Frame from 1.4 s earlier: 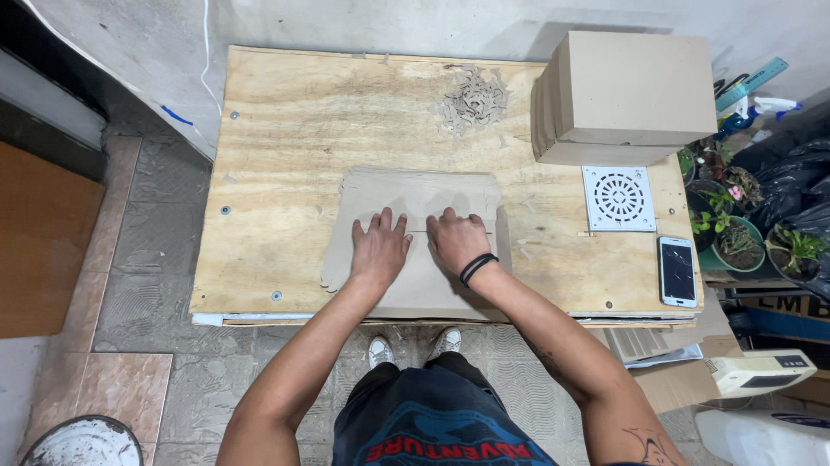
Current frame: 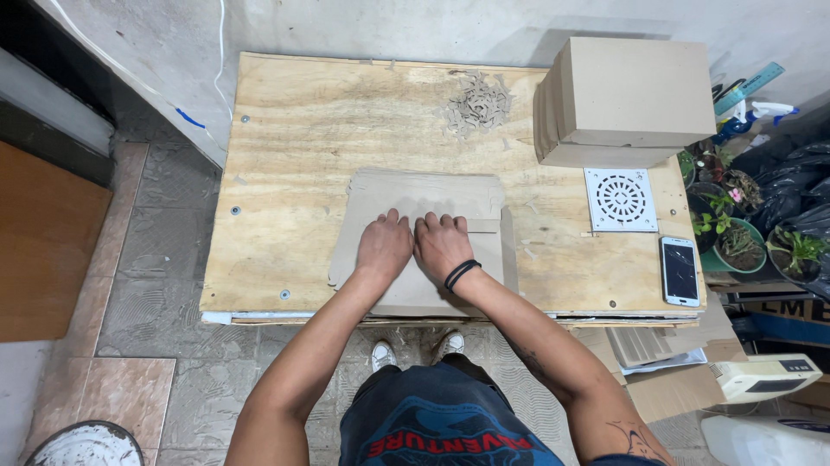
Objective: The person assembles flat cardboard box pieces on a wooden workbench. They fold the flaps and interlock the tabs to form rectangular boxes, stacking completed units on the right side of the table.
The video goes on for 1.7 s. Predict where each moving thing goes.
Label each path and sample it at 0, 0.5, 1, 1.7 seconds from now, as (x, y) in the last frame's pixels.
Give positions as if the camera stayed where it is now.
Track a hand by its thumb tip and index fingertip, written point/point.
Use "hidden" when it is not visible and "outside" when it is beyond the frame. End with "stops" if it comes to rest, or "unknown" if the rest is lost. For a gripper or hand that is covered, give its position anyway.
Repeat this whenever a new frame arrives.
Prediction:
left hand: (408, 230)/(402, 224) (400, 229)/(395, 232) (404, 231)/(399, 223) (421, 249)/(421, 225)
right hand: (417, 241)/(422, 223) (455, 230)/(456, 224) (485, 230)/(480, 222) (466, 238)/(453, 216)

